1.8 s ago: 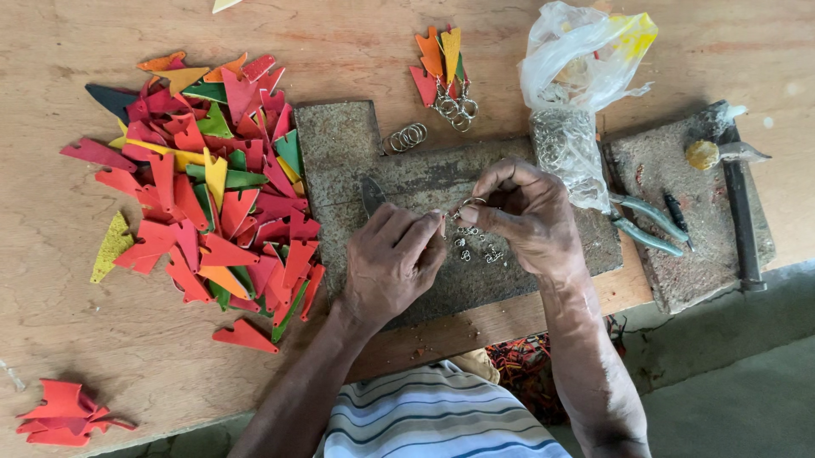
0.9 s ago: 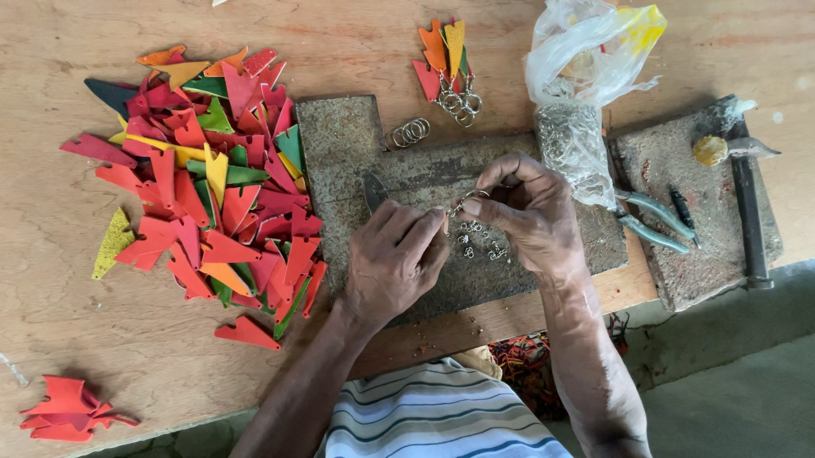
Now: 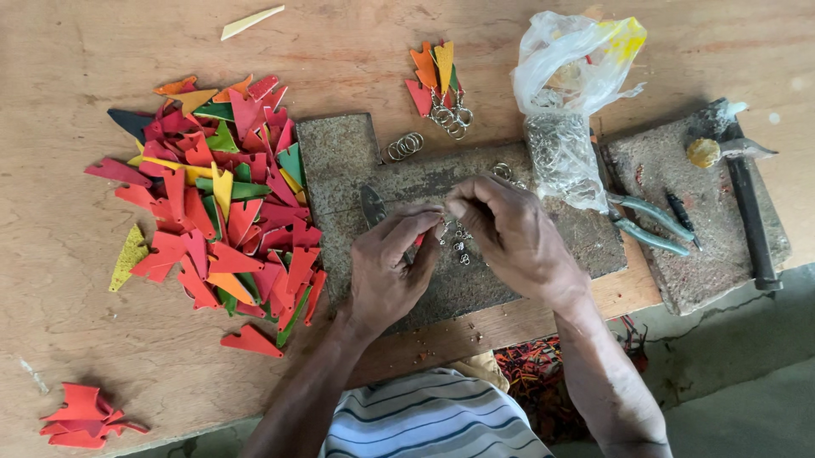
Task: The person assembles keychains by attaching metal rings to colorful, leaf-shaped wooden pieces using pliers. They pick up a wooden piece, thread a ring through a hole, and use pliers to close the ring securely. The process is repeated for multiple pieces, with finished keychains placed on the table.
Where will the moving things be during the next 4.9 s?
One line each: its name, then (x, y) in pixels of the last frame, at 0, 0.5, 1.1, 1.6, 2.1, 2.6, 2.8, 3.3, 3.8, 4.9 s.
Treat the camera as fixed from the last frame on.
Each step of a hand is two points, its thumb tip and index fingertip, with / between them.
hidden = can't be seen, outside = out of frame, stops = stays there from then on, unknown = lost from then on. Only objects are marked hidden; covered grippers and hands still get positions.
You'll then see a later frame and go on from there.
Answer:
grey metal pliers: (372, 206) (372, 206) (372, 206) (369, 210) (437, 205) (453, 181) (450, 182) (447, 237) (434, 252) (429, 251)
red leaf-shaped piece: (418, 240) (420, 230) (388, 237) (359, 243) (372, 228) (373, 246) (374, 253) (376, 271) (383, 264) (381, 259)
small metal jump ring: (446, 214) (441, 214) (406, 221) (376, 227) (379, 226) (407, 231) (409, 232) (392, 231) (403, 225) (400, 223)
left hand: (441, 230)/(440, 217) (456, 249)/(431, 216) (428, 236)/(425, 219) (370, 237)/(363, 226) (373, 236)/(367, 223) (404, 256)/(401, 232) (405, 252)/(399, 234) (395, 244)/(384, 235) (400, 241)/(387, 234) (397, 243)/(387, 227)
right hand: (453, 211)/(454, 208) (443, 219)/(449, 216) (446, 216)/(445, 211) (375, 287)/(388, 224) (423, 239)/(419, 230) (421, 233)/(432, 213) (422, 229)/(427, 212) (453, 258)/(444, 259) (438, 271)/(428, 246) (429, 268)/(417, 240)

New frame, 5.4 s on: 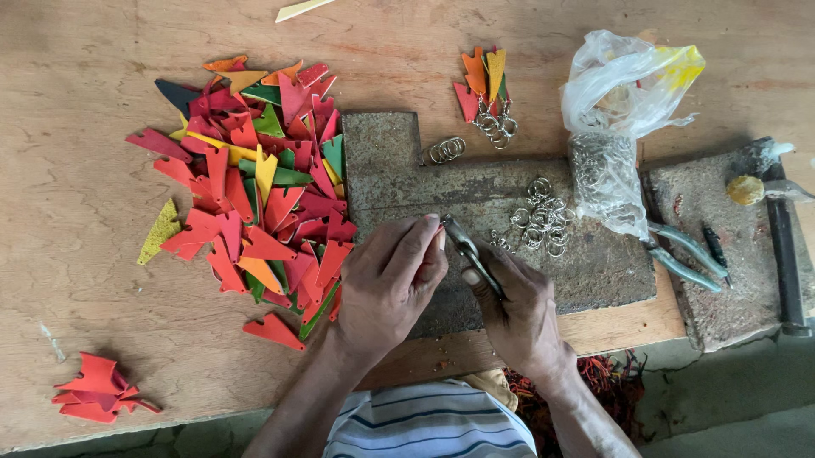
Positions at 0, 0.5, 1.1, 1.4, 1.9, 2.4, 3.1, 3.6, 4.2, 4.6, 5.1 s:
grey metal pliers: (471, 252) (471, 252) (469, 248) (471, 245) (472, 241) (478, 242) (486, 248) (487, 243) (490, 231) (498, 237) (492, 240)
red leaf-shaped piece: (436, 237) (436, 236) (419, 253) (420, 252) (422, 250) (418, 251) (431, 260) (433, 260) (416, 252) (411, 250) (419, 258)
left hand: (438, 240)/(434, 218) (436, 241)/(435, 215) (440, 239)/(434, 219) (435, 232)/(434, 215) (436, 239)/(435, 217) (436, 242)/(439, 222) (442, 249)/(448, 227) (440, 257)/(446, 230) (436, 243)/(438, 224) (443, 239)/(443, 223) (445, 241)/(444, 222)
right hand: (467, 269)/(464, 235) (467, 271)/(461, 236) (469, 260)/(470, 231) (466, 262)/(464, 239) (475, 260)/(472, 227) (489, 260)/(480, 239) (514, 260)/(495, 229) (515, 253)/(497, 224) (518, 229)/(511, 202) (504, 254)/(495, 225) (516, 255)/(506, 218)

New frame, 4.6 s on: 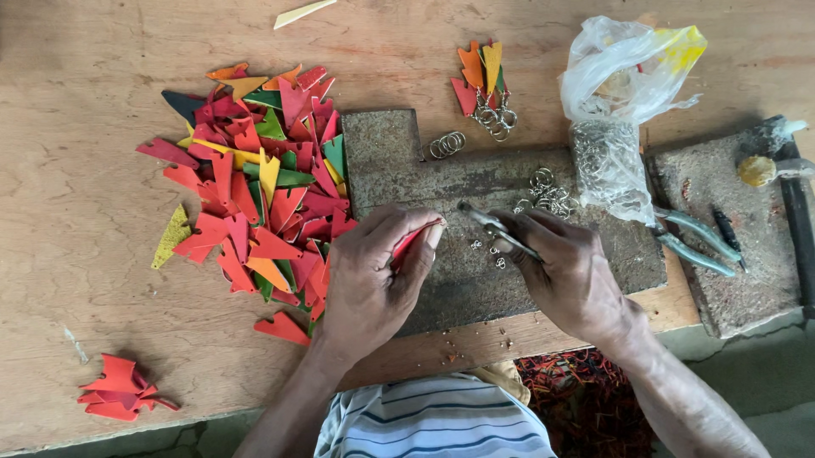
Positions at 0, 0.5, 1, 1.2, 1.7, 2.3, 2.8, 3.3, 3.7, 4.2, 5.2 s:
grey metal pliers: (497, 229) (491, 233) (490, 231) (490, 232) (492, 230) (518, 205) (535, 204) (507, 194) (526, 205) (519, 190) (541, 184)
red leaf-shaped piece: (406, 244) (415, 252) (420, 256) (420, 257) (422, 254) (411, 252) (456, 244) (454, 269) (452, 290) (462, 280) (465, 257)
small metal jump ring: (443, 220) (448, 220) (447, 220) (447, 219) (449, 219) (447, 226) (466, 240) (473, 256) (472, 253) (480, 259) (492, 249)
left hand: (438, 232)/(437, 216) (440, 235)/(437, 215) (440, 240)/(439, 214) (438, 240)/(437, 215) (441, 241)/(439, 216) (440, 236)/(441, 218) (452, 253)/(463, 226) (464, 269)/(473, 252) (461, 268)/(467, 248) (469, 273)/(472, 257) (487, 271)/(479, 251)
right hand: (503, 246)/(493, 217) (517, 246)/(504, 209) (516, 238)/(509, 205) (513, 236)/(509, 205) (514, 231)/(509, 207) (496, 235)/(497, 230) (477, 249)/(495, 234) (481, 268)/(492, 250) (483, 269)/(499, 246) (498, 270)/(495, 241) (500, 262)/(514, 232)

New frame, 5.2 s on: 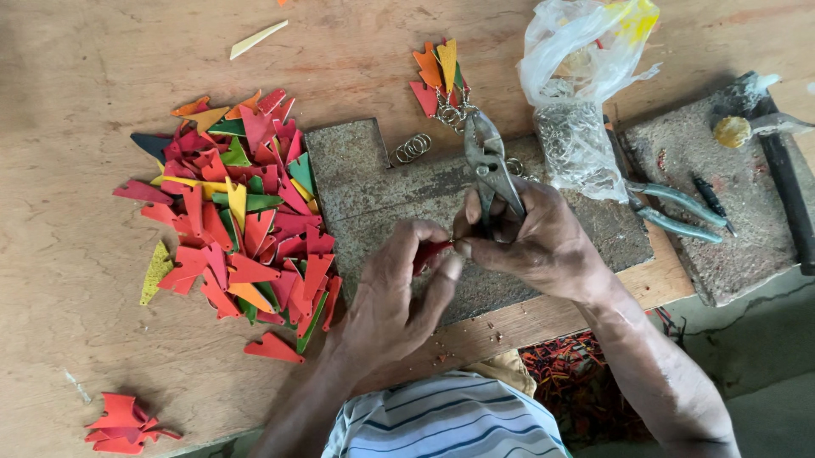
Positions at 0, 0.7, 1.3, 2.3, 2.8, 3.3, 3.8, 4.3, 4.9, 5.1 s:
grey metal pliers: (490, 172) (487, 179) (524, 178) (472, 246) (472, 245) (471, 242) (475, 241) (473, 240) (470, 224) (503, 201)
red leaf-shaped piece: (429, 253) (446, 255) (440, 239) (424, 231) (425, 231) hidden hidden hidden hidden (407, 235)
small metal jump ring: (453, 242) (453, 249) (445, 233) (431, 224) (432, 225) (431, 240) (431, 241) (431, 239) (424, 234) (413, 230)
left hand: (453, 264)/(440, 246) (443, 266)/(444, 247) (437, 249)/(433, 226) (422, 237)/(422, 214) (421, 237)/(427, 212) (405, 248)/(424, 228) (400, 260)/(424, 233) (403, 255)/(424, 235) (412, 245)/(416, 230) (405, 239)/(404, 223)
right hand: (464, 253)/(472, 223) (469, 260)/(470, 227) (462, 249)/(479, 216) (470, 266)/(473, 250) (478, 264)/(468, 234) (505, 253)/(475, 221) (502, 237)/(493, 238) (504, 239)/(497, 240) (516, 188)/(490, 186) (492, 214)/(486, 203)

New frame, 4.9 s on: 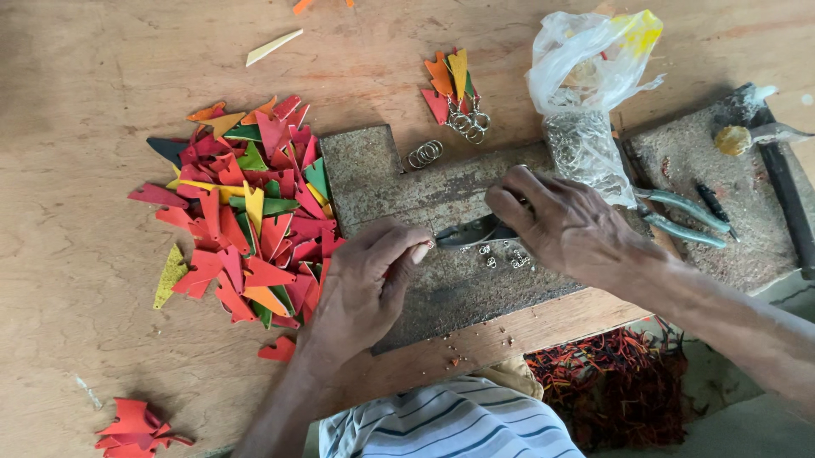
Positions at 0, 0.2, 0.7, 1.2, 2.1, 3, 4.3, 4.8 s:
grey metal pliers: (478, 230) (511, 208) (491, 208) (475, 216) (501, 212) (478, 245) stops
red leaf-shaped piece: hidden (419, 240) (436, 240) (455, 265) (443, 260) hidden hidden hidden
small metal jump ring: (433, 239) (425, 235) (440, 238) (459, 260) (447, 252) (472, 260) (481, 267) (476, 265)
left hand: (422, 249)/(427, 235) (417, 244)/(417, 227) (430, 250)/(434, 222) (450, 273)/(452, 257) (442, 256)/(439, 250) (466, 275)/(459, 259) (469, 285)/(464, 264) (466, 279)/(459, 261)
right hand: (523, 195)/(497, 193) (500, 220)/(494, 210) (450, 253)/(447, 240) (471, 267)/(468, 256) (474, 246)/(470, 241) (452, 230)/(456, 199) (448, 221)/(451, 222) (449, 232)/(449, 230)

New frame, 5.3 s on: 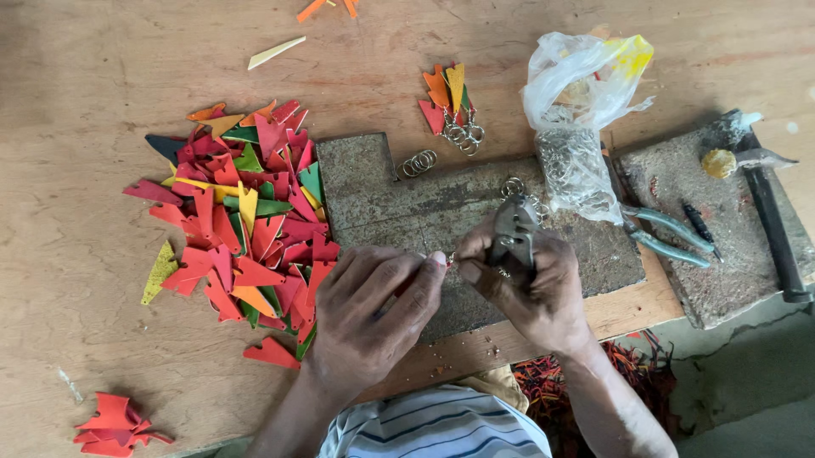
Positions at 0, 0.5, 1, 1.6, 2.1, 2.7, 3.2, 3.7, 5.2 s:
grey metal pliers: (513, 242) (486, 227) (479, 239) (480, 240) (491, 219) (470, 218) (475, 222) (494, 235) (482, 270)
red leaf-shaped piece: hidden (440, 262) (425, 283) (423, 279) (400, 255) (424, 256) (444, 256) (445, 255) (431, 297)
small metal jump ring: (451, 258) (447, 258) (447, 252) (446, 251) (435, 240) (447, 247) (449, 253) (450, 250) (455, 266)
left hand: (438, 280)/(440, 258) (446, 271)/(432, 255) (433, 261)/(443, 274) (432, 256)/(438, 258) (429, 248)/(440, 239) (442, 259)/(440, 245) (440, 263)/(444, 246) (442, 262)/(447, 237) (450, 278)/(454, 285)
right hand: (467, 270)/(468, 265) (455, 258)/(455, 261) (450, 251)/(455, 246) (449, 250)/(456, 239) (483, 241)/(462, 229) (464, 245)/(453, 249) (470, 243)/(462, 255) (474, 265)/(461, 258) (465, 277)/(473, 252)

